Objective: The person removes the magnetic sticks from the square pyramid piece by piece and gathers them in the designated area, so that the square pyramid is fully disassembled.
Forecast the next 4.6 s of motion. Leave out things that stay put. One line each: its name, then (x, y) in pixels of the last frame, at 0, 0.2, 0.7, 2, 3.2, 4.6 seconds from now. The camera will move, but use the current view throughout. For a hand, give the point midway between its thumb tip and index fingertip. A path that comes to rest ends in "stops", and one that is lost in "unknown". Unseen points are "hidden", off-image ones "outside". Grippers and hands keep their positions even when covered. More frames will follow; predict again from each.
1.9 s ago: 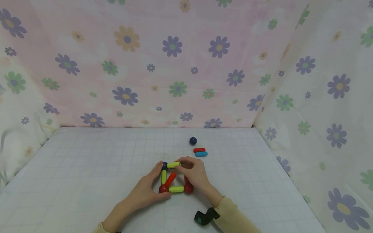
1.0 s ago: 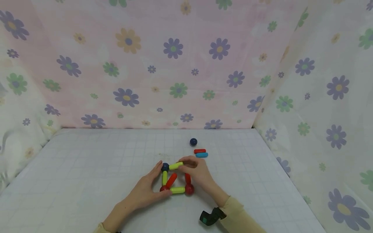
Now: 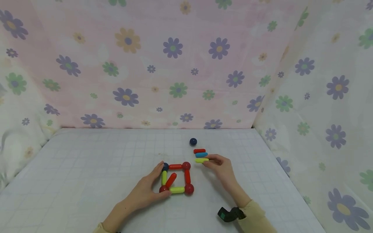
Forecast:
right hand: (208, 160) (211, 160) (211, 161) (212, 160) (193, 158) (173, 181)

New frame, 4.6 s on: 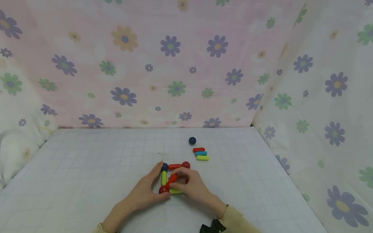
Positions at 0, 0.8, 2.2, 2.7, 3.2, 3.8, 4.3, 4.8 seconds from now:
red magnetic stick: (172, 181) (173, 181) (178, 173) (195, 167) (204, 162) stops
right hand: (173, 180) (172, 183) (179, 174) (196, 167) (207, 162) (211, 163) stops

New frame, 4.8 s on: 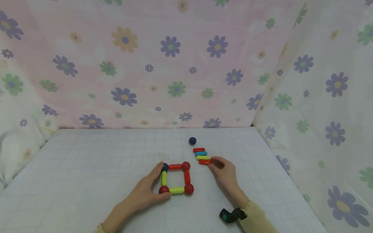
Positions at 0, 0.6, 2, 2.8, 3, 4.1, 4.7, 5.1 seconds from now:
red magnetic ball: (186, 166) (186, 166) (186, 166) (187, 166) (188, 165) (188, 164) (187, 162) (187, 159)
right hand: (213, 162) (216, 158) (186, 165) (187, 166) (187, 165) (188, 165) (190, 162) (189, 159)

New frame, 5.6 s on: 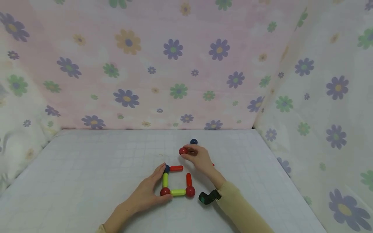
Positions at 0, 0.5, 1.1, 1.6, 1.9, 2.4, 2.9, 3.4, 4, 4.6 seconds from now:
red magnetic ball: (183, 151) (178, 143) stops
right hand: (186, 152) (181, 143) (181, 144) (181, 144) (182, 143) (188, 155) (192, 171) (191, 176) stops

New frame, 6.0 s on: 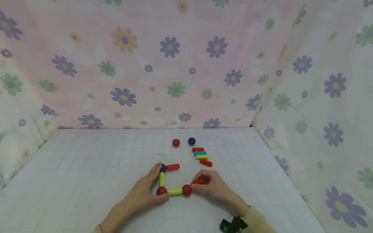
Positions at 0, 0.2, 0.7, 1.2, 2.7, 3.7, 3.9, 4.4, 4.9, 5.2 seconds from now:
red magnetic stick: (198, 183) (198, 183) (198, 184) (200, 180) (207, 168) stops
right hand: (195, 185) (195, 185) (195, 186) (197, 181) (210, 169) (212, 167) (212, 168) (212, 166) (199, 167) (191, 175)

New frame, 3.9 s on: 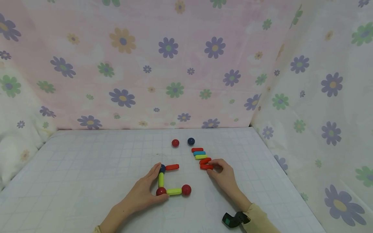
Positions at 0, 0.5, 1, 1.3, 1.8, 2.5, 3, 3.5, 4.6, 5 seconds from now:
red magnetic ball: (186, 190) (186, 190) (186, 190) (186, 190) (186, 190) (186, 190) (187, 191) (187, 188) (180, 149) (178, 151)
right hand: (212, 167) (211, 166) (198, 167) (190, 175) (186, 186) (185, 192) (184, 195) (184, 190) (180, 149) (179, 150)

